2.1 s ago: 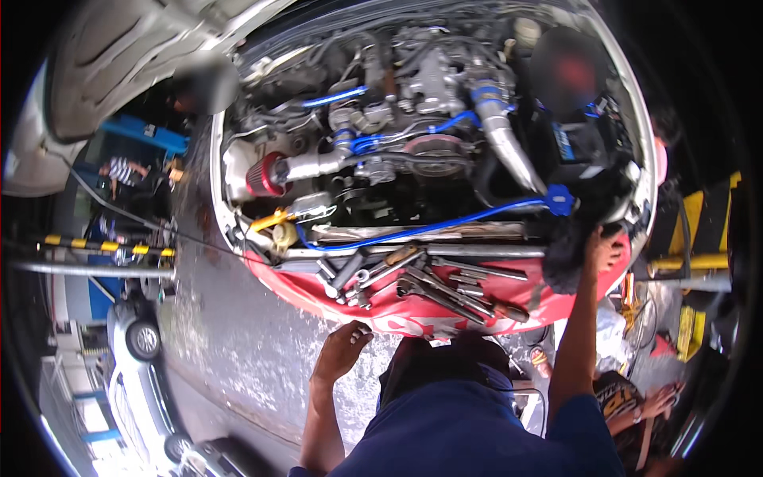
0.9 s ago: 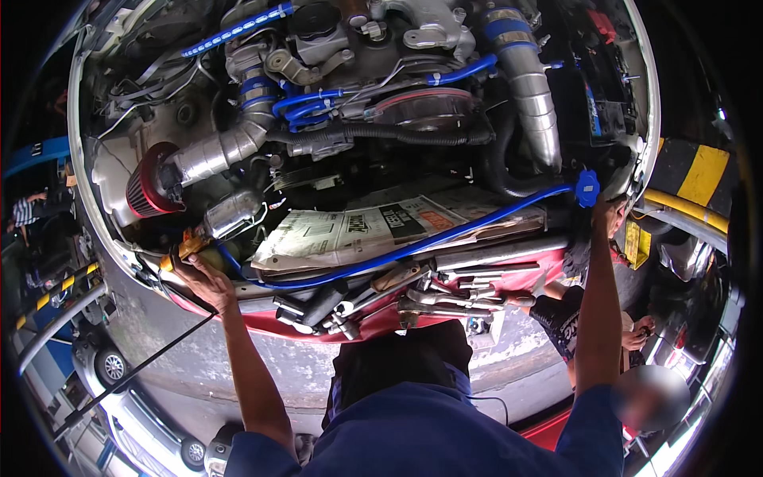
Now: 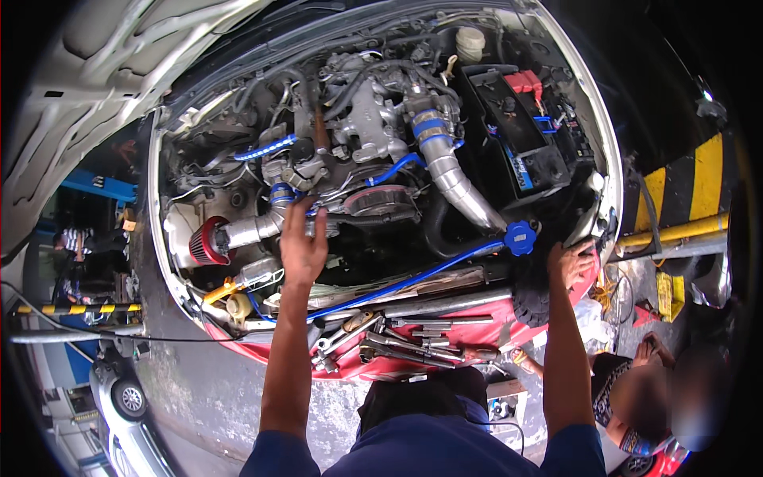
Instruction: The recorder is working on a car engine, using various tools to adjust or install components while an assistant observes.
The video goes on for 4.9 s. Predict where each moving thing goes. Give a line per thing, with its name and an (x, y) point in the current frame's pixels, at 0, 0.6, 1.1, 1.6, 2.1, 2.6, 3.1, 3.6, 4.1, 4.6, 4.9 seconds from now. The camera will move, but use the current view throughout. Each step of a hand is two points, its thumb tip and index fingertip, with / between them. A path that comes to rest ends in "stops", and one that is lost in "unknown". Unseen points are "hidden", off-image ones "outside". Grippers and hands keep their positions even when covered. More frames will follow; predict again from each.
round black idler pulley: (238, 198) (238, 198) (238, 198) (238, 198) (236, 187) (225, 182) (263, 274) (335, 265) (326, 253) (352, 242) (345, 241)
left hand: (319, 211)/(308, 199) (433, 142)/(421, 136) (283, 157)/(282, 161) (249, 194)/(247, 200) (243, 195)/(234, 195) (222, 180)/(239, 177) (284, 246)/(288, 235) (342, 246)/(345, 243) (349, 250)/(329, 250) (352, 239)/(359, 244) (348, 241)/(358, 245)
right hand: (561, 242)/(595, 239) (551, 241)/(589, 238) (568, 242)/(600, 239) (579, 246)/(608, 241) (581, 249)/(609, 243) (581, 245)/(612, 244) (564, 234)/(599, 233) (555, 232)/(592, 230) (547, 227)/(586, 224) (567, 237)/(603, 236) (566, 236)/(602, 235)

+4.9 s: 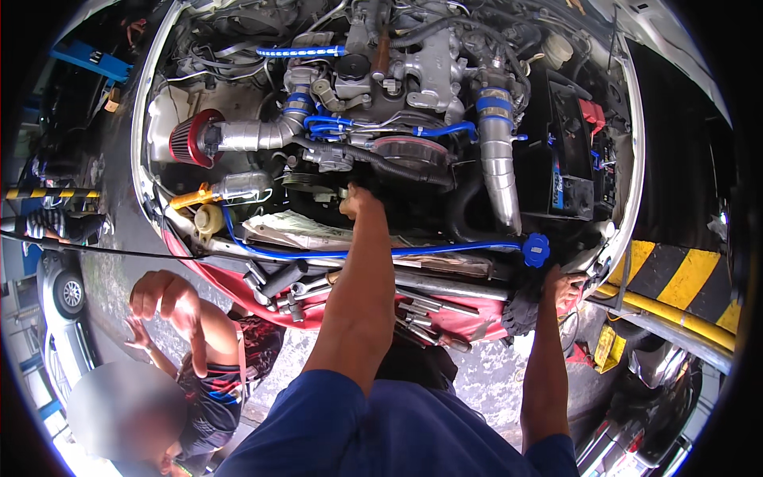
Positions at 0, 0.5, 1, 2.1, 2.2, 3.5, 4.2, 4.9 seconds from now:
round black idler pulley: (361, 184) (353, 190) (352, 186) (354, 185) (350, 185) (343, 189) (358, 187) (359, 180)
left hand: (351, 181)/(359, 189) (362, 187)/(357, 196) (347, 187)/(352, 188) (366, 192)/(356, 197) (362, 193)/(351, 197) (368, 218)/(359, 200) (375, 211)/(354, 199) (367, 206)/(352, 204)
right hand: (558, 262)/(589, 277) (558, 263)/(589, 278) (558, 263)/(589, 277) (557, 263)/(589, 278) (555, 262)/(588, 276) (362, 200)/(376, 200) (346, 191)/(348, 190) (348, 185)/(347, 191)

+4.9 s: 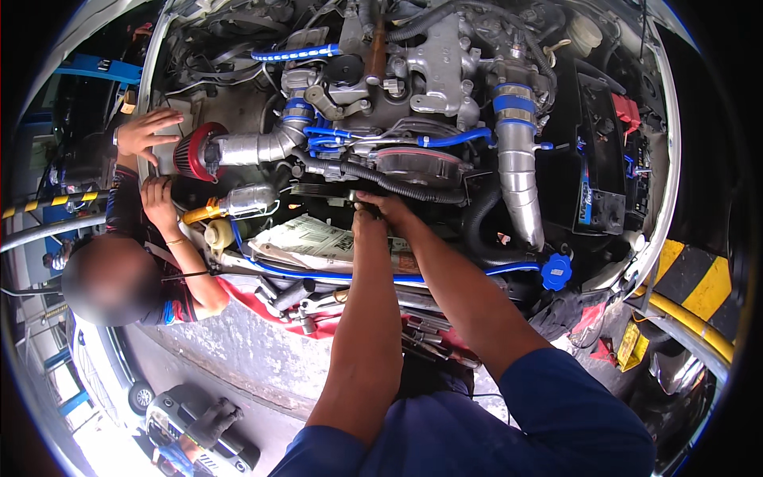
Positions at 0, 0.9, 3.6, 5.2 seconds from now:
right hand: (357, 194)/(357, 199) (357, 191)/(357, 196) (470, 334)/(482, 324) (474, 330)/(483, 323)

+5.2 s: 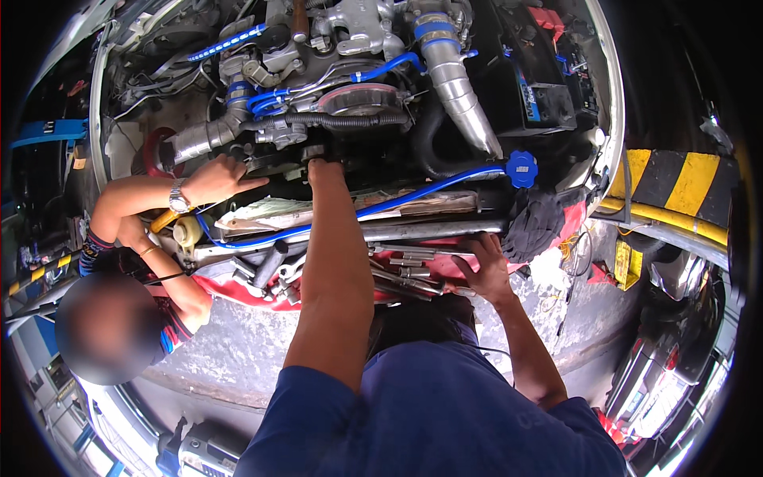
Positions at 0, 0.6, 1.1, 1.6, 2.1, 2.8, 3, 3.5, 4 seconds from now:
chrome ratchet wrench: (420, 249) (420, 249) (420, 249) (420, 249) (420, 249) (420, 249) (420, 249) (422, 254) (481, 261)
right hand: (463, 254)/(470, 244) (564, 189)/(582, 195) (557, 184)/(578, 188) (563, 195)/(582, 198) (557, 184)/(576, 187) (484, 252)/(491, 236) (456, 260)/(458, 242) (453, 263)/(463, 254) (480, 290)/(477, 291)

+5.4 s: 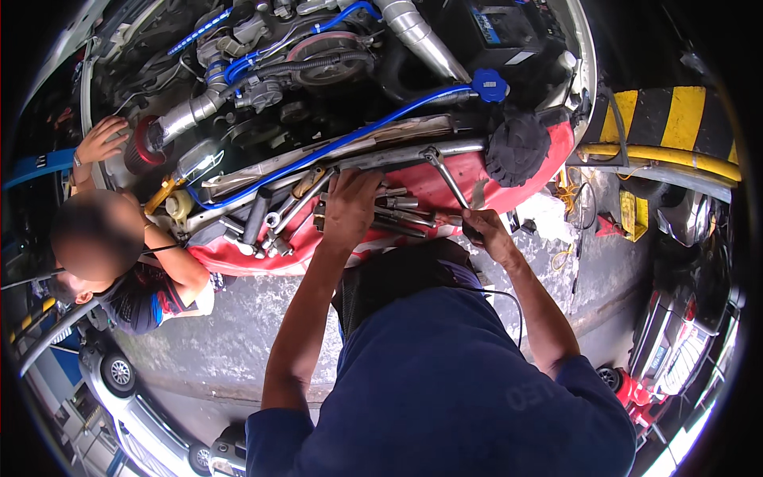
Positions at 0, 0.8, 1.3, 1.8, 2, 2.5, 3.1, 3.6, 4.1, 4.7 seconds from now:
chrome ratchet wrench: (449, 185) (443, 185) (445, 183) (438, 182) (421, 187) (386, 201) (382, 221) (355, 151) (318, 136) (299, 133)
chrome deep socket: (232, 224) (232, 224) (232, 224) (219, 224) (218, 208) (314, 172) (327, 177) (317, 115) (304, 128) (302, 127)
left hand: (379, 190)/(383, 175) (245, 248)/(242, 245) (272, 263)/(268, 257) (232, 218)/(217, 220) (218, 211)/(218, 203) (325, 189)/(335, 180) (334, 186)/(343, 186) (307, 130)/(315, 124) (304, 139)/(303, 140) (308, 138)/(303, 131)
right hand: (465, 210)/(450, 218) (453, 210)/(451, 229) (455, 208)/(451, 220) (450, 208)/(445, 222) (448, 212)/(446, 222) (421, 224)/(414, 229) (413, 252)/(418, 249) (386, 166)/(394, 156) (332, 124)/(337, 116) (299, 126)/(301, 127)

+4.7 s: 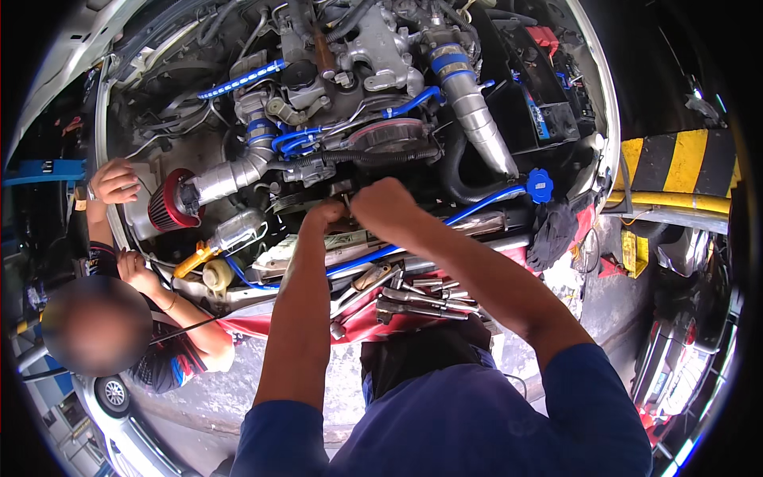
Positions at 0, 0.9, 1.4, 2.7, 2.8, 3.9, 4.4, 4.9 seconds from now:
chrome ratchet wrench: (349, 210) (364, 218) (379, 209) (290, 221) (291, 221) (323, 215) (321, 211) (339, 216)
long gray metal pipe: (505, 243) (505, 243) (505, 243) (505, 243) (505, 243) (464, 204) (250, 163) (232, 198)
left hand: (352, 209)/(344, 199) (352, 207)/(347, 197) (359, 208)/(349, 202) (313, 225)/(316, 210) (315, 225)/(318, 213) (322, 214)/(314, 205) (328, 216)/(323, 212) (328, 218)/(322, 209)
right hand: (363, 215)/(364, 216) (389, 209)/(391, 211) (404, 207)/(411, 200) (300, 228)/(299, 218) (304, 228)/(302, 217) (481, 234)/(486, 206) (240, 178)/(231, 124) (241, 214)/(238, 186)

